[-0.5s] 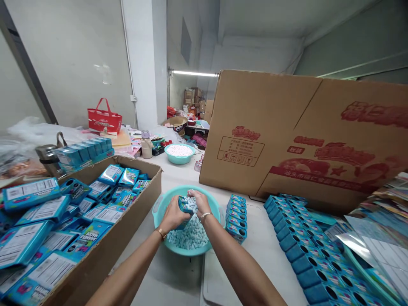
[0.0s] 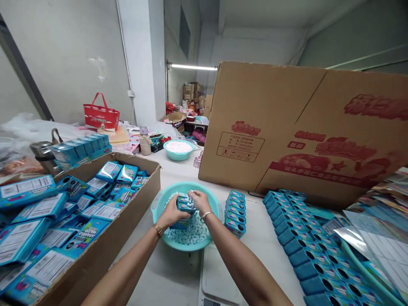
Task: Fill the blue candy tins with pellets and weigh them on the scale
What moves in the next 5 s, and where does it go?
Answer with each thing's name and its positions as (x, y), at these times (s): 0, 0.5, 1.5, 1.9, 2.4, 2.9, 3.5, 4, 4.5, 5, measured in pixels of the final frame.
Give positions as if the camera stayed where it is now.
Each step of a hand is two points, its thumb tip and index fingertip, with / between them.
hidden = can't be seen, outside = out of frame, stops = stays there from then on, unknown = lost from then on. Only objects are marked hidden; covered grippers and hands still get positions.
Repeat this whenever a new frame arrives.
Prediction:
blue candy tin: (185, 201) (186, 198) (200, 227) (226, 256) stops
blue candy tin: (185, 208) (186, 205) (198, 243) (226, 270) (181, 275) (160, 264) stops
left hand: (189, 213)/(184, 197) (190, 213)/(187, 195) (203, 259)/(199, 217) (230, 290)/(229, 261) (183, 286)/(179, 279) (156, 277)/(145, 249) (191, 290)/(191, 272) (224, 271)/(221, 240) (228, 266)/(225, 238) (226, 266)/(222, 237)
right hand: (190, 190)/(190, 195) (190, 185)/(187, 191) (236, 211)/(227, 210) (274, 254)/(268, 251) (248, 221)/(242, 220) (185, 226)/(185, 218) (194, 189)/(193, 195) (237, 226)/(238, 234) (237, 246)/(235, 254) (242, 242)/(241, 250)

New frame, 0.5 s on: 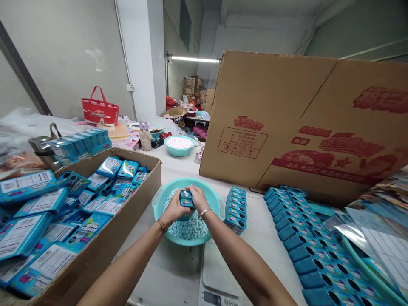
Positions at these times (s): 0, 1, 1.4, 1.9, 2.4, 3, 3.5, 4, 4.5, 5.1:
blue candy tin: (186, 196) (200, 225) (227, 254) (225, 256) (225, 256) (225, 256) (226, 256) (227, 255) (226, 255) (230, 254)
blue candy tin: (186, 203) (199, 242) (227, 268) (182, 273) (161, 262) stops
left hand: (190, 211)/(188, 193) (204, 258)/(200, 216) (231, 288)/(230, 259) (184, 283)/(180, 277) (157, 274)/(146, 247) (192, 288)/(192, 270) (225, 269)/(222, 239) (229, 264)/(226, 236) (227, 264)/(223, 235) (216, 252)/(210, 224)
right hand: (191, 183)/(188, 189) (237, 209)/(228, 209) (275, 252)/(269, 249) (250, 220)/(243, 218) (185, 224)/(186, 216) (195, 187)/(194, 193) (238, 224)/(239, 232) (238, 245)/(236, 252) (244, 240)/(243, 248) (295, 263)/(295, 271)

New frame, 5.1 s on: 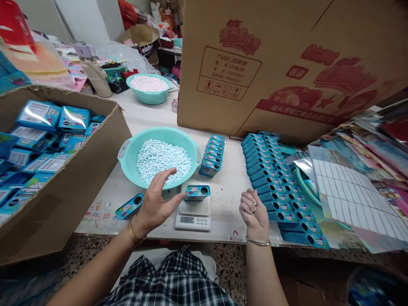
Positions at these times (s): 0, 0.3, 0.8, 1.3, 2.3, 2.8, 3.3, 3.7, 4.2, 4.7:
blue candy tin: (197, 192) (206, 191) (211, 174) (212, 170) stops
blue candy tin: (130, 207) (130, 207) (130, 207) (130, 207) (190, 199) (195, 192) (195, 192) (198, 192) (200, 190) (193, 191)
left hand: (183, 192)/(177, 169) (203, 194)/(209, 188) (211, 170)/(219, 161) (216, 164)/(218, 155) (192, 203)/(194, 193) (136, 196)/(92, 170) (178, 207)/(172, 182) (197, 199)/(199, 182) (203, 197)/(203, 186) (174, 185)/(165, 165)
right hand: (254, 190)/(252, 195) (252, 193)/(249, 198) (258, 197)/(256, 201) (246, 190)/(249, 192) (231, 183)/(235, 184) (240, 192)/(245, 194) (237, 177)/(237, 181) (225, 162)/(220, 169) (219, 166)/(214, 172) (241, 169)/(240, 174)

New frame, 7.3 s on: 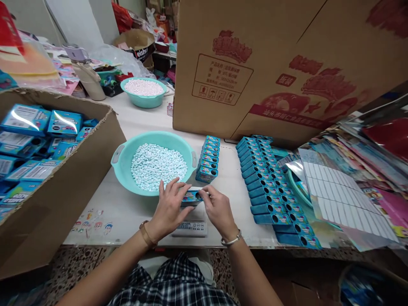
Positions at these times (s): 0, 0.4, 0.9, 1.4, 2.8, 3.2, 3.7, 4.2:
blue candy tin: (192, 197) (190, 199) (191, 197) (192, 198) hidden hidden hidden (206, 175)
blue candy tin: hidden hidden hidden hidden hidden (39, 126) outside hidden
blue candy tin: hidden hidden hidden hidden hidden (64, 137) (44, 120) (107, 170)
left hand: (190, 205)/(192, 187) (187, 205)/(187, 186) (184, 203)/(183, 184) (188, 205)/(189, 187) outside (32, 120)/(24, 109) outside unknown
right hand: (203, 191)/(200, 196) (226, 184)/(220, 186) (241, 190)/(237, 195) (227, 187)/(224, 188) (165, 172)/(166, 168) (87, 136)/(85, 128) (44, 131)/(42, 111) (128, 158)/(107, 165)

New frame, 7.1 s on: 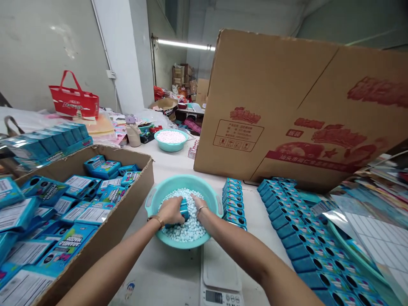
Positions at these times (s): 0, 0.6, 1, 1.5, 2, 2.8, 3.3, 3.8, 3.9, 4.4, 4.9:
blue candy tin: (182, 214) (179, 198) (177, 199) (179, 202) (176, 201) (183, 203) (176, 217) (182, 201) (179, 197) (179, 202) (179, 202)
blue candy tin: (183, 206) (179, 192) (178, 192) (181, 195) (178, 194) (185, 196) (180, 210) (182, 194) (180, 191) (180, 195) (180, 195)
left hand: (182, 220)/(182, 205) (186, 205)/(178, 188) (184, 205)/(177, 189) (185, 206)/(178, 189) (184, 207)/(178, 191) (186, 210)/(181, 195) (175, 222)/(179, 208) (184, 210)/(181, 193) (186, 204)/(179, 187) (186, 206)/(179, 191) (185, 206)/(178, 194)
right hand: (191, 191)/(191, 196) (189, 178)/(188, 179) (188, 177)/(186, 178) (191, 177)/(188, 180) (187, 177)/(186, 180) (185, 181)/(181, 184) (187, 210)/(192, 203) unknown

